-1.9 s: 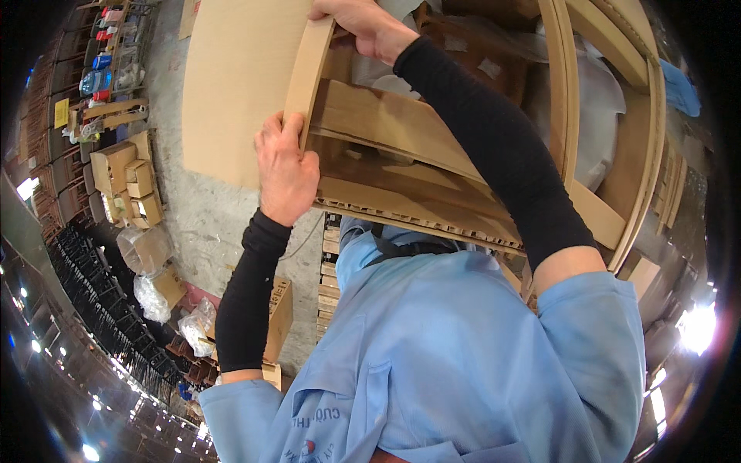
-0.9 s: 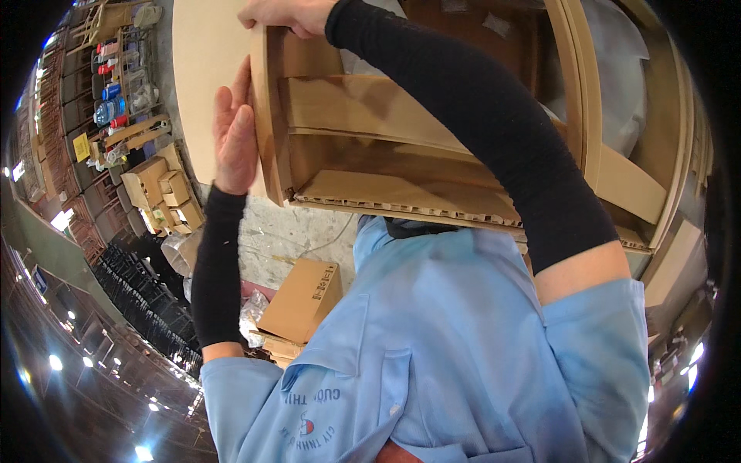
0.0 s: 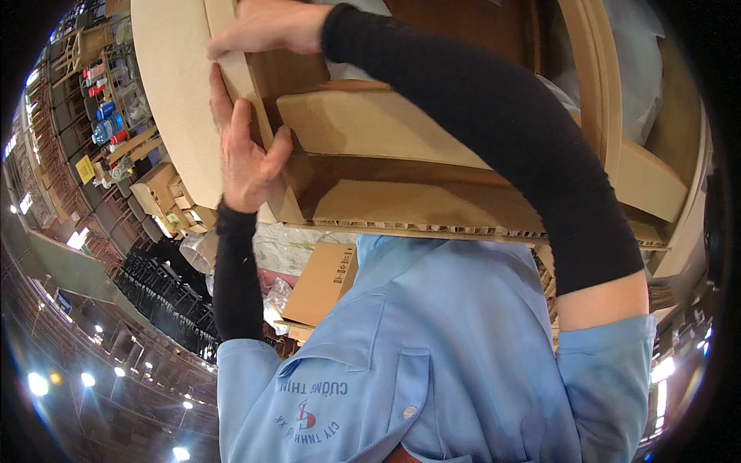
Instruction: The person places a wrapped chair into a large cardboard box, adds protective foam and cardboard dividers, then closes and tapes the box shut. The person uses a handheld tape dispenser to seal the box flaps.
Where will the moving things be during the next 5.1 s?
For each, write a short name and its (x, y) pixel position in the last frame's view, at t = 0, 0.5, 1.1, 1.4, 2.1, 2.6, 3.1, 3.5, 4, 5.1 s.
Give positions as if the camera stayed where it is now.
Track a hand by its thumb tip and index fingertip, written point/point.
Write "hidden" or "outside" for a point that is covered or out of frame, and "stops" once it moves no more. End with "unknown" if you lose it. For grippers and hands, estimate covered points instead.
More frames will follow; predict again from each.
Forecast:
cardboard edge protector strip: (239, 69) (228, 87) (238, 117) (244, 110) (234, 27) (281, 8) (276, 27) (222, 22) (236, 43) (250, 67)
wide cardboard edge protector strip: (440, 137) (435, 138) (440, 154) (437, 138) (520, 162) (456, 156) (456, 156) (456, 156) (498, 164) (510, 164)
left hand: (277, 129)/(252, 81) (274, 117)/(251, 72) (294, 112)/(265, 82) (300, 116)/(278, 90) (296, 56)/(267, 34) outside outside (376, 131)/(337, 121) (356, 111)/(317, 97) (337, 102)/(311, 101)
right hand: (201, 70)/(224, 52) (319, 140)/(280, 96) (344, 131)/(307, 69) (361, 133)/(303, 95) (359, 153)/(319, 104) outside outside unknown

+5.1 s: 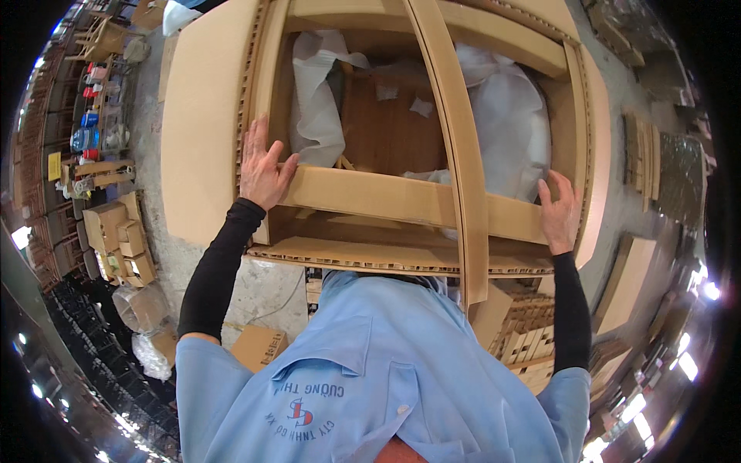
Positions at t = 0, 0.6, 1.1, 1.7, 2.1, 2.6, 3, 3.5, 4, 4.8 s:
wide cardboard edge protector strip: (411, 201) (394, 194) stops
cardboard edge protector strip: (460, 133) (432, 157) (392, 212) (386, 199) (416, 82) (434, 15) (412, 10) (409, 5) outside (433, 13)
cardboard edge protector strip: (469, 135) (438, 161) (393, 221) (387, 213) (396, 229) stops
left hand: (295, 155)/(278, 152) (277, 212)/(254, 191) (307, 208)/(282, 206) (313, 192)/(290, 197) (318, 67)/(293, 65) (308, 23)/(312, 14) (322, 12)/(328, 6) (333, 2)/(337, 0) (328, 4)/outside outside
right hand: (540, 184)/(549, 171) (446, 216)/(438, 167) (447, 245)/(434, 219) (451, 192)/(454, 188) (451, 99)/(425, 66) (463, 19)/(453, 4) (475, 21)/outside outside outside outside

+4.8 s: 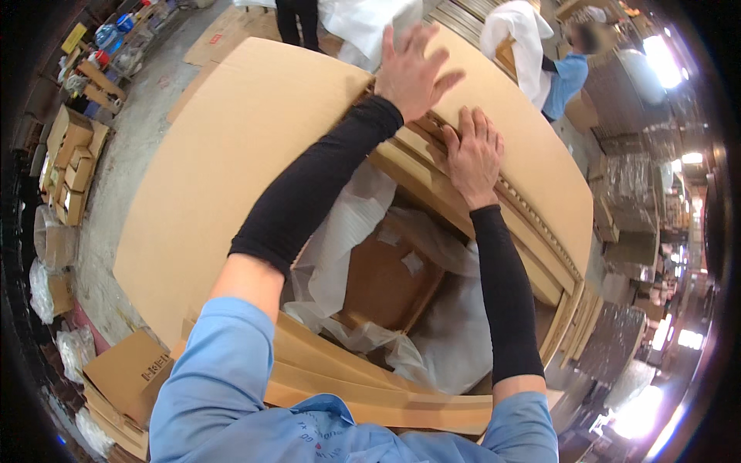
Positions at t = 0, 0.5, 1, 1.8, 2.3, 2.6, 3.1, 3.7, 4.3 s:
wide cardboard edge protector strip: (365, 370) (365, 370) (365, 370) (365, 370) (365, 370) (365, 370) (404, 386) (417, 406) (420, 413)
cardboard edge protector strip: (492, 203) (509, 214) (519, 274) stops
cardboard edge protector strip: (365, 403) (365, 403) (365, 403) (355, 383) (331, 417) (338, 414) (401, 420) (385, 407) (384, 400)
left hand: (460, 76)/(439, 54) (406, 85)/(394, 70) (397, 84)/(385, 71) (218, 347)/(216, 311) (232, 355)/(231, 331) (234, 335)/(235, 322) (361, 405)/(371, 388) (466, 417)/(470, 400) (442, 448)/(451, 429)
right hand: (446, 128)/(465, 110) (588, 219)/(612, 219) (459, 348)/(477, 314) (432, 413)/(432, 393) (415, 447)/(423, 424) (401, 448)/(408, 429) (366, 442)/(368, 430) (358, 436)/(369, 430) (355, 438)/(368, 428)

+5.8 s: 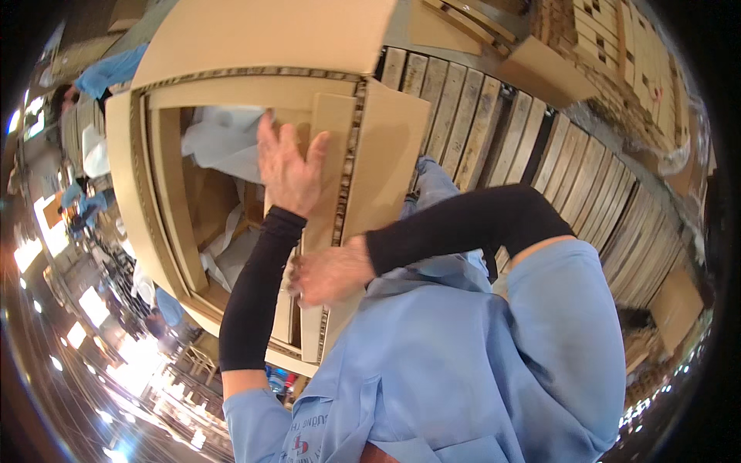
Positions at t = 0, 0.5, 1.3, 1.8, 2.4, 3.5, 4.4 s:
wide cardboard edge protector strip: (284, 226) (272, 240) (286, 280) (282, 276) (297, 271) (319, 234) (321, 203)
cardboard edge protector strip: (321, 226) (379, 233) stops
left hand: (326, 139)/(291, 136) (318, 258)/(304, 264) (310, 293)/(306, 301) (310, 299)/(305, 305) (316, 307)/(313, 315) (309, 258)/(298, 253) (337, 114)/(336, 82)
right hand: (325, 300)/(315, 294) (271, 114)/(244, 84) (314, 116)/(307, 93) (312, 122)/(307, 95) (338, 120)/(337, 95) (290, 221)/(291, 196) (343, 141)/(348, 100)

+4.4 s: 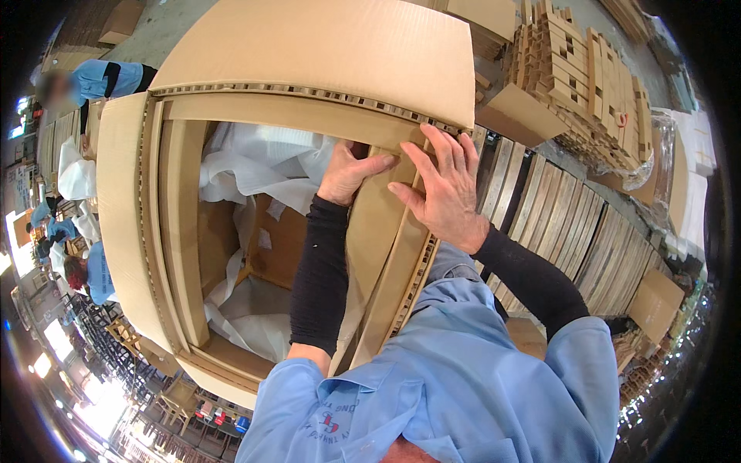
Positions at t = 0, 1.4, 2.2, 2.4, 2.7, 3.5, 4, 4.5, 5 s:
wide cardboard edge protector strip: (368, 249) (353, 280) (349, 293) (333, 291) (342, 266) hidden hidden hidden hidden
left hand: (390, 159)/(383, 126) (327, 267)/(308, 269) (357, 188)/(329, 182) (358, 189)/(338, 183) (360, 192)/(341, 188) (296, 218)/(277, 202) (523, 191)/(512, 166) (587, 212)/(582, 195) (622, 268)/(622, 263)
right hand: (397, 186)/(409, 145) (350, 176)/(334, 144) (351, 164)/(333, 149) (390, 163)/(381, 138) (502, 244)/(508, 230) (510, 308)/(513, 303) (544, 308)/(540, 307) (649, 343)/(652, 336) (668, 372)/(675, 366)

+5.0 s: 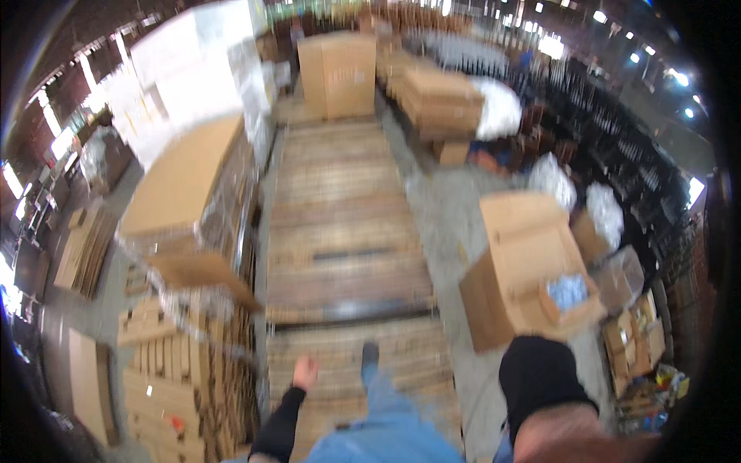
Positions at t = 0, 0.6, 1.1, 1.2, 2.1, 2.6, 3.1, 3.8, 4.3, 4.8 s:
flat honeycomb cardboard sheet: (442, 83) (442, 83) (442, 83) (442, 83) (442, 83) (444, 81) (440, 73) (422, 71) (399, 70) (348, 121)
left hand: (317, 363)/(311, 364) (300, 332)/(291, 335) (325, 160)/(318, 162) (332, 154)/(325, 157) (333, 117)/(332, 120) (334, 108)/(332, 111) (357, 90)/(353, 93) (381, 84)/(382, 86) (415, 81)/(419, 93) (412, 144)/(410, 150)
right hand: outside (428, 85)/(417, 45) (383, 33)/(383, 18) (392, 37)/(395, 27) (426, 108)/(426, 110) (438, 108)/(440, 115) (432, 94)/(431, 98) (395, 78)/(396, 80) (342, 93)/(351, 92) (292, 119)/(300, 119)

